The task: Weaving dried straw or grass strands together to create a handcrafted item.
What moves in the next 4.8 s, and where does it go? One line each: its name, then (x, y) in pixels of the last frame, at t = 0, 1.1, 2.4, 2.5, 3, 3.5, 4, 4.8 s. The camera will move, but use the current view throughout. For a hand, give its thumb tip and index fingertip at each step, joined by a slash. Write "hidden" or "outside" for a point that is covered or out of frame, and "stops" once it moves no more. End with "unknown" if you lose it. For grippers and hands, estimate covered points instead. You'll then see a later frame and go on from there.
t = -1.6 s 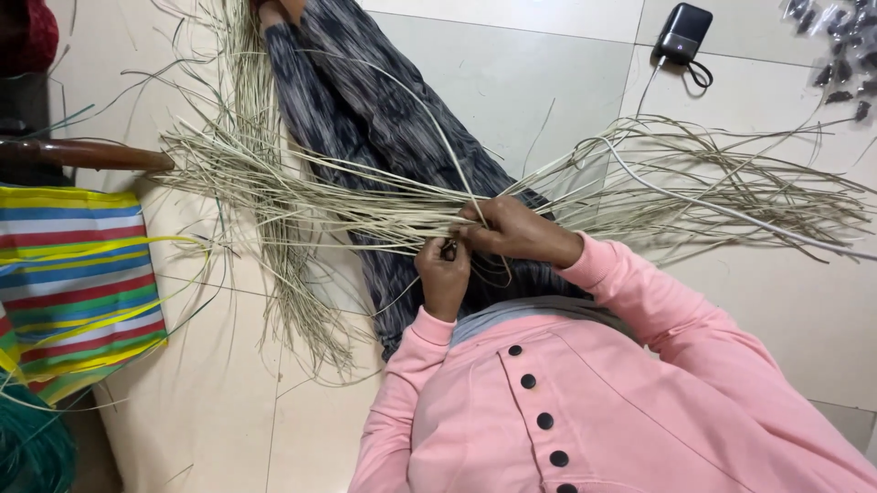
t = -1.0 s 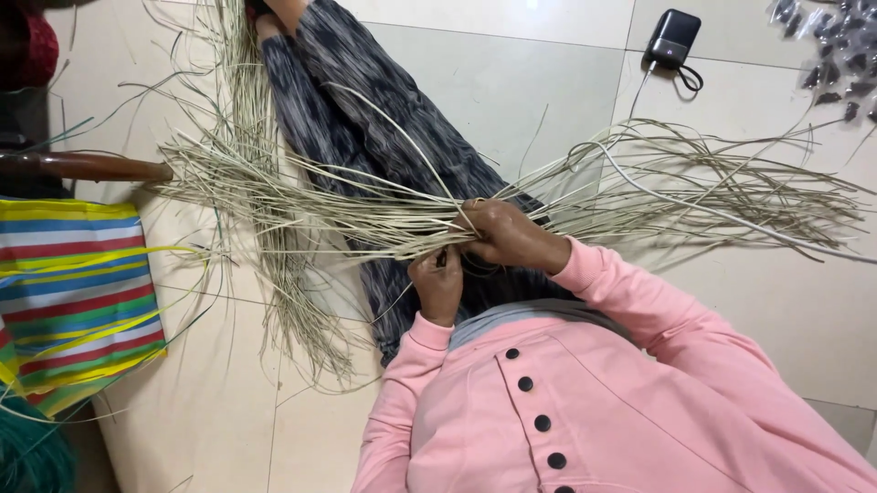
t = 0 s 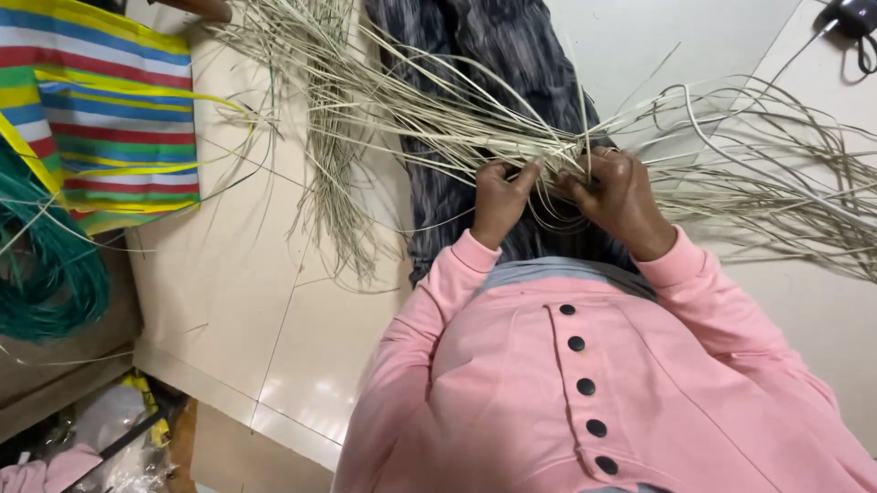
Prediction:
right hand: (563, 184)/(575, 184) (553, 189)/(564, 200) (547, 182)/(559, 172) (553, 189)/(563, 179) (561, 196)/(580, 198) (555, 192)/(582, 188) (557, 190)/(558, 191) (541, 170)/(534, 154)

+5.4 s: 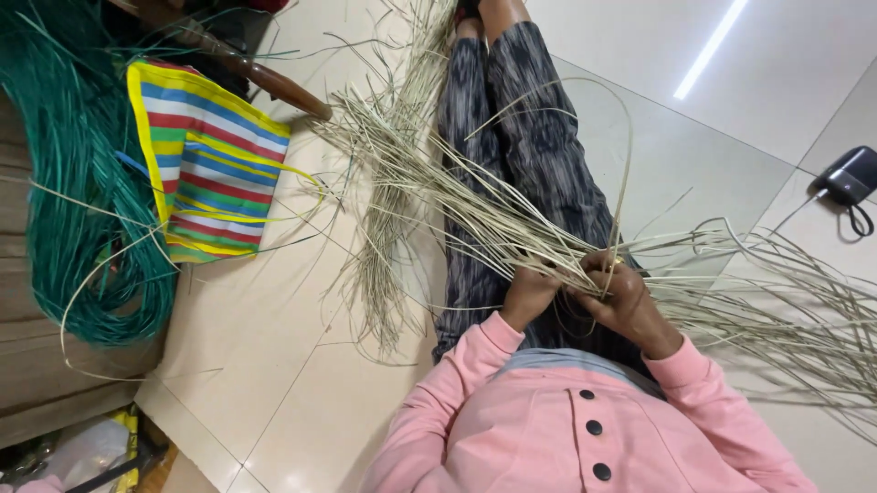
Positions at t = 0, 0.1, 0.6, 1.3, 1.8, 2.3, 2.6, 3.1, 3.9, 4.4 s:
left hand: (557, 270)/(561, 251) (557, 270)/(560, 253) (554, 265)/(557, 251) (556, 262)/(557, 253) (554, 260)/(555, 254) (562, 257)/(561, 259) (571, 262)/(569, 264) (567, 255)/(562, 285) (573, 257)/(566, 283) (569, 267)/(569, 269)
right hand: (572, 293)/(581, 292) (572, 295)/(579, 294) (567, 294)/(576, 297) (570, 290)/(579, 298) (570, 287)/(578, 293) (591, 309)/(604, 314) (592, 289)/(600, 292) (595, 294)/(608, 302) (595, 286)/(596, 290) (596, 283)/(602, 278)

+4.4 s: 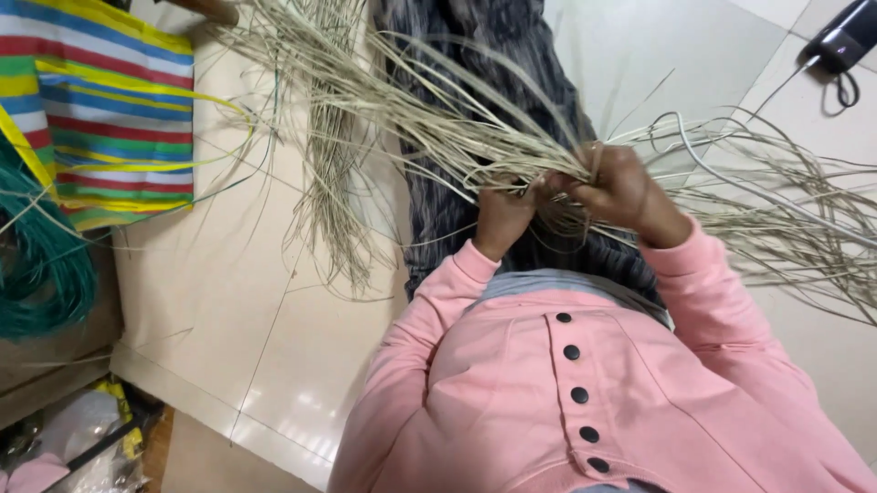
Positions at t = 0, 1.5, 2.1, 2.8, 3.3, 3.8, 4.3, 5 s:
partly woven bundle of dried straw strands: (551, 162) (544, 174) (563, 172) (557, 175) (551, 182) (531, 160) (528, 163) (554, 177)
left hand: (532, 179)/(532, 181) (533, 189)/(537, 183) (541, 183)/(536, 174) (541, 176)/(537, 189) (522, 187)/(527, 186) (525, 189)/(525, 180) (517, 179)/(517, 178) (525, 182)/(496, 153)
right hand: (561, 194)/(568, 187) (547, 198)/(550, 181) (560, 203)/(568, 194) (559, 210)/(572, 208) (553, 210)/(558, 218) (540, 184)/(533, 182) (540, 189)/(536, 178) (553, 208)/(563, 206)

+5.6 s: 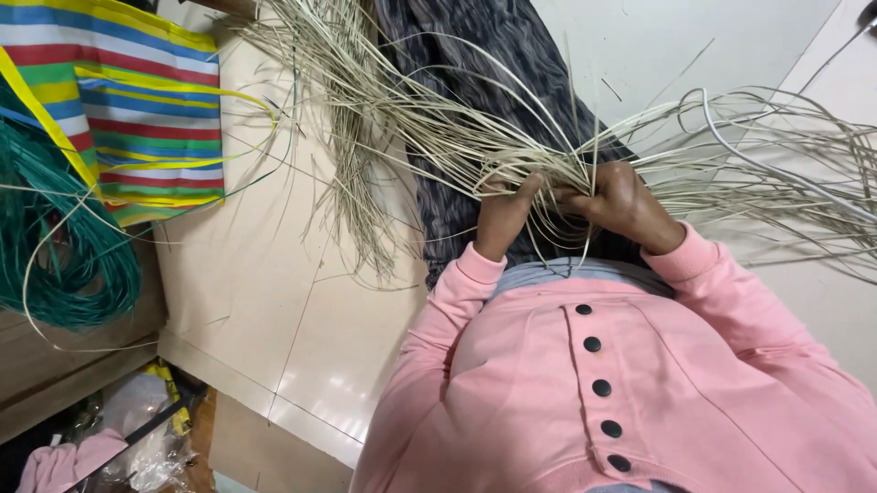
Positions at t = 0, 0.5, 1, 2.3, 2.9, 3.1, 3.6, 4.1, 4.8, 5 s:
partly woven bundle of dried straw strands: (562, 171) (555, 162) (548, 149) (560, 173) (564, 177) (564, 175) (552, 166) (561, 161) (566, 176) (567, 176)
left hand: (542, 160)/(525, 184) (548, 180)/(546, 168) (547, 173)/(546, 178) (537, 177)/(543, 161) (550, 179)/(545, 160) (545, 180)/(539, 165) (545, 170)/(552, 157) (550, 165)/(543, 184) (551, 170)/(558, 167) (551, 169)/(556, 172)
right hand: (567, 203)/(582, 207) (560, 189)/(572, 205) (552, 172)/(554, 164) (564, 204)/(585, 204) (565, 204)/(592, 213) (574, 203)/(583, 207) (567, 196)/(562, 190) (563, 184)/(572, 180) (570, 205)/(586, 204) (575, 207)/(588, 204)

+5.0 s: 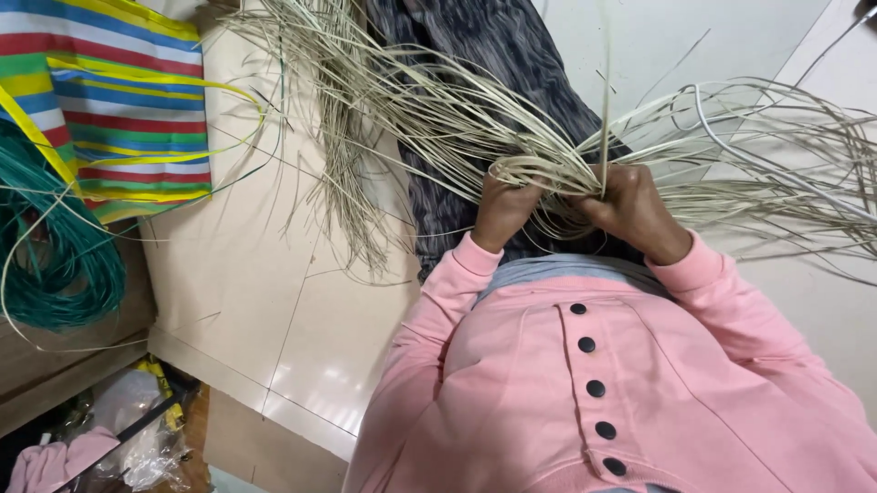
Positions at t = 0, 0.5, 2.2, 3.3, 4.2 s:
partly woven bundle of dried straw strands: (565, 173) (571, 168) (564, 163) (567, 168) (550, 159)
left hand: (548, 166)/(553, 168) (547, 167)/(548, 168) (558, 156)/(554, 160) (551, 171)/(561, 168) (518, 153)/(545, 143)
right hand: (573, 204)/(585, 201) (574, 194)/(579, 183) (572, 172)/(571, 187) (577, 188)/(579, 198) (565, 155)/(565, 149)

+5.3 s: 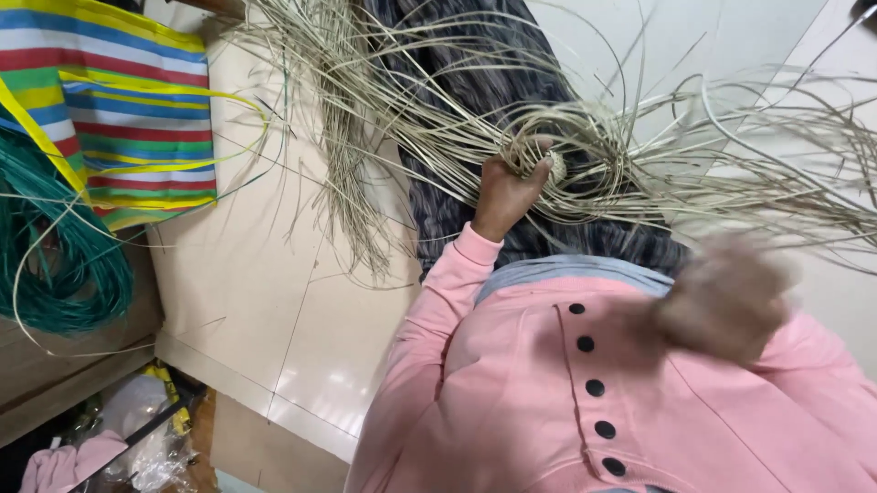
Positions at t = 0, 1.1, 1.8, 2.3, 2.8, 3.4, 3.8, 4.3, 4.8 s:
partly woven bundle of dried straw strands: (554, 167) (545, 171) (532, 171) (529, 167) (528, 169) (538, 151) (538, 147) (538, 160) (531, 161)
left hand: (548, 165)/(550, 145) (530, 140)/(532, 132) (369, 48)/(371, 41) (91, 30)/(99, 48) (473, 179)/(472, 178) (522, 155)/(530, 138) (529, 150)/(531, 135) (530, 149)/(519, 182) (536, 165)/(529, 156)
right hand: (628, 312)/(682, 289) (555, 210)/(569, 195) (565, 191)/(573, 197) (562, 198)/(572, 199) (562, 201)/(567, 201) (625, 220)/(635, 222) (764, 290)/(773, 285) (696, 214)/(701, 205) (547, 155)/(542, 146)

